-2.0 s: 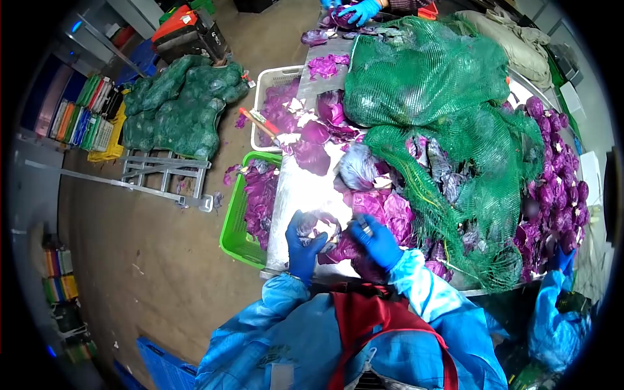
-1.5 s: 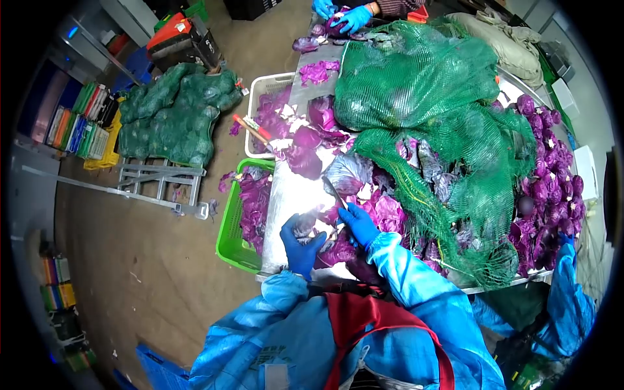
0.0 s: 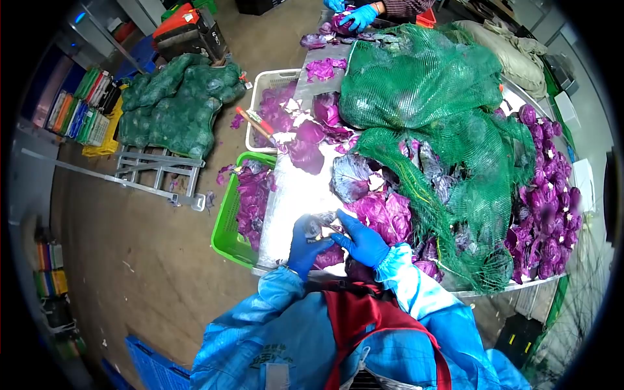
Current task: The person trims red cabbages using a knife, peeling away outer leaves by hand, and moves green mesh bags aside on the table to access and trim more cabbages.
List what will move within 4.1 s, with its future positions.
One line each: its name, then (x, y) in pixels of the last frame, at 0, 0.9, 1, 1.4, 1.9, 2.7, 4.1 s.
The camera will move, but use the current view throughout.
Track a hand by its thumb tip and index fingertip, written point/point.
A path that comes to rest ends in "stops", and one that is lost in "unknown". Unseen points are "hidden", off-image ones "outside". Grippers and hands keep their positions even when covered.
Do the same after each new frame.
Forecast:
knife with wooden handle: hidden (355, 202) (351, 222) (348, 221) (373, 211) (366, 208) (339, 207)
left hand: (328, 240)/(313, 215) (324, 238)/(309, 208) (320, 241)/(307, 214) (324, 230)/(307, 211) (306, 222)/(292, 206) (330, 234)/(315, 205) (346, 245)/(319, 206)
right hand: (336, 236)/(339, 213) (356, 214)/(355, 214) (350, 225)/(352, 219) (340, 233)/(352, 213) (367, 219)/(372, 208) (360, 214)/(363, 214) (342, 233)/(352, 210)

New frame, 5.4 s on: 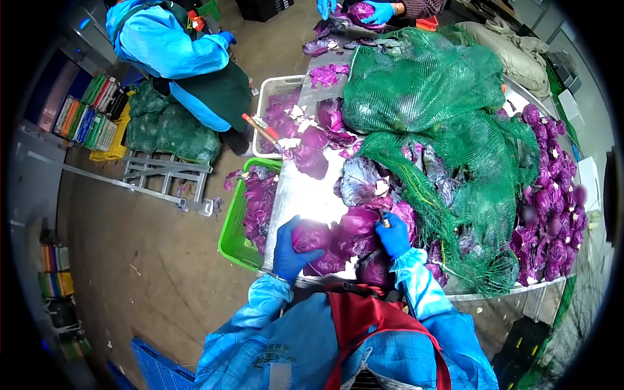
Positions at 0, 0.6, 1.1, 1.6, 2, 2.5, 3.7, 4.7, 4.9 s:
red cabbage: (312, 239) (321, 226) (317, 229) (317, 231) (327, 219) (330, 217) (331, 226) (325, 223) (322, 222)
knife with wooden handle: (382, 216) (341, 202) (357, 220) (347, 225) (331, 217) (335, 212) (366, 218) (386, 199) (366, 211)
left hand: (319, 252)/(297, 220) (326, 243)/(304, 204) (282, 222)/(315, 214) (328, 247)/(306, 220) (344, 236)/(310, 199) (346, 235)/(323, 196) (343, 240)/(324, 207) (332, 236)/(319, 202) (329, 234)/(313, 204)
right hand: (377, 223)/(381, 219) (340, 220)/(348, 209) (348, 234)/(349, 207) (341, 238)/(341, 239) (342, 237)/(350, 209) (346, 230)/(351, 206) (358, 224)/(364, 203) (376, 218)/(376, 215) (361, 223)/(368, 209)

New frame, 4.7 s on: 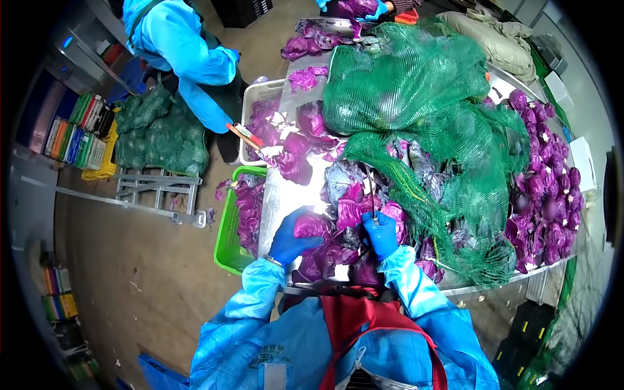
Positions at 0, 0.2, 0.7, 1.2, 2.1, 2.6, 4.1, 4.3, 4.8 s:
red cabbage: (312, 229) (309, 229) (317, 237) (312, 220) (289, 204) (293, 203) (294, 200) (301, 201) (308, 204)
knife with wooden handle: (372, 200) (353, 215) (376, 195) (347, 207) (353, 207) (333, 192) (321, 181) (326, 179) (352, 191)
left hand: (320, 242)/(305, 209) (317, 240)/(299, 211) (325, 250)/(300, 208) (323, 237)/(291, 199) (302, 221)/(256, 187) (316, 219)/(261, 195) (285, 212)/(272, 173) (297, 213)/(278, 181) (302, 212)/(284, 178)
right hand: (364, 220)/(364, 216) (348, 227)/(355, 212) (370, 206)/(374, 202) (338, 218)/(340, 206) (341, 215)/(344, 198) (327, 208)/(329, 193) (313, 215)/(326, 179) (322, 206)/(328, 183) (339, 194)/(338, 186)

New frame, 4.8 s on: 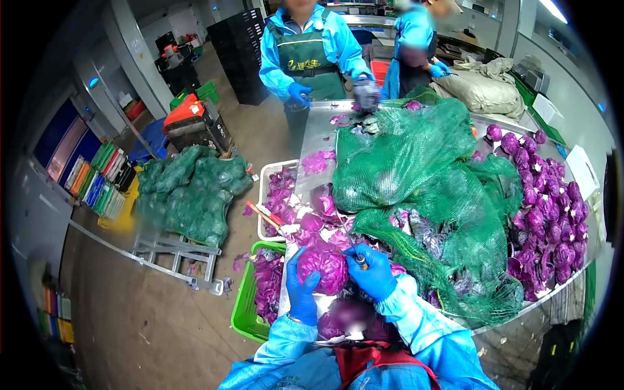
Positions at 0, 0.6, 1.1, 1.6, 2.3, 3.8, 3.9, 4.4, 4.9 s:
red cabbage: (323, 269) (322, 277) (335, 281) (332, 281) (337, 289) (340, 280) (341, 282) (340, 288) (334, 285)
knife with wooden handle: (357, 257) (338, 245) (350, 252) (352, 251) (346, 260) (376, 263) (374, 255) (350, 259) (369, 275)
left hand: (318, 275)/(303, 249) (310, 280)/(311, 250) (322, 279)/(325, 257) (318, 274)/(324, 254) (323, 280)/(334, 266) (325, 282)/(331, 252) (326, 283)/(332, 253) (337, 295)/(335, 259) (309, 278)/(331, 259)
right hand: (347, 260)/(346, 254) (339, 270)/(341, 249) (352, 269)/(354, 263) (348, 267)/(346, 256) (356, 281)/(351, 268) (360, 275)/(358, 260) (361, 273)/(359, 260) (360, 277)/(361, 268) (353, 286)/(354, 261)

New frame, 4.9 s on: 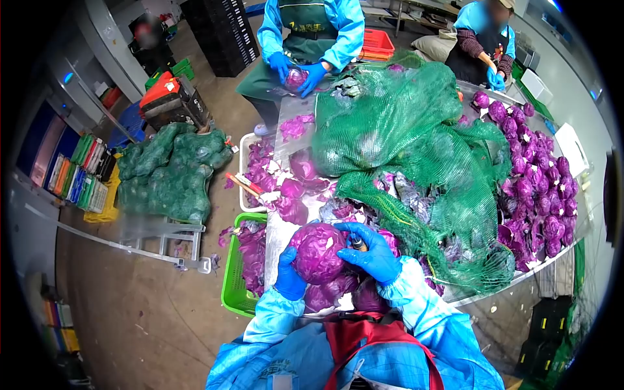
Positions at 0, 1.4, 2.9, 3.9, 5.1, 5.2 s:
red cabbage: (318, 253) (329, 260) (333, 278) (327, 278) stops
knife with wooden handle: (355, 242) (326, 250) (329, 278) (357, 262) (387, 249) (379, 253)
left hand: (290, 248)/(313, 226) (312, 258)/(334, 253) (321, 266)/(334, 268) (310, 276)/(323, 260) (292, 270)/(323, 259) (298, 267)/(329, 256)
right hand: (338, 254)/(338, 227) (337, 263)/(343, 244) (352, 278)/(341, 263) (345, 263)/(343, 258) (378, 231)/(376, 223) (362, 253)/(360, 235)

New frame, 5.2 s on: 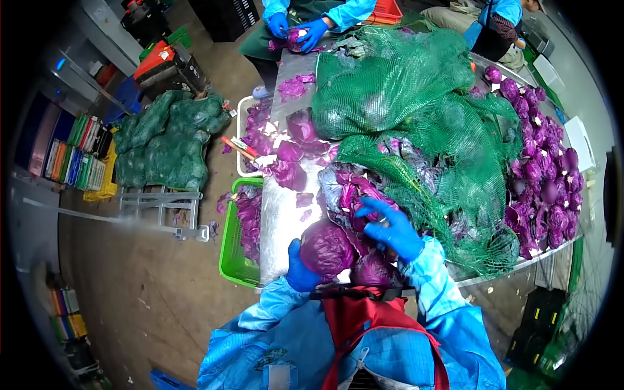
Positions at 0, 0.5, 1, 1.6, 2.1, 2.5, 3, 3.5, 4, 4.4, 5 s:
red cabbage: (326, 249) (318, 250) (326, 242) (323, 233) (330, 234) (334, 234) (323, 250) (321, 247) (324, 252) (313, 233) (317, 241)
knife with wooden handle: (383, 226) (407, 218) (362, 233) (354, 247) (335, 231) (344, 227) (340, 224) (348, 223) (367, 219) (339, 221) (376, 208)
left hand: (293, 238)/(328, 227) (294, 247)/(317, 223) (327, 252)/(314, 211) (330, 260)/(304, 214) (345, 251)/(313, 220) (349, 252)/(318, 217) (331, 258)/(307, 232) (330, 260)/(307, 222) (333, 264)/(311, 226) (323, 247)/(291, 213) (320, 253)/(298, 220)
right hand: (365, 225)/(362, 204) (402, 190)/(401, 182) (345, 241)/(344, 214) (349, 223)/(339, 245) (345, 245)/(352, 223) (347, 238)/(350, 223) (344, 236)/(346, 224) (342, 242)/(348, 216) (359, 222)/(361, 215) (333, 251)/(343, 220) (361, 212)/(365, 190)

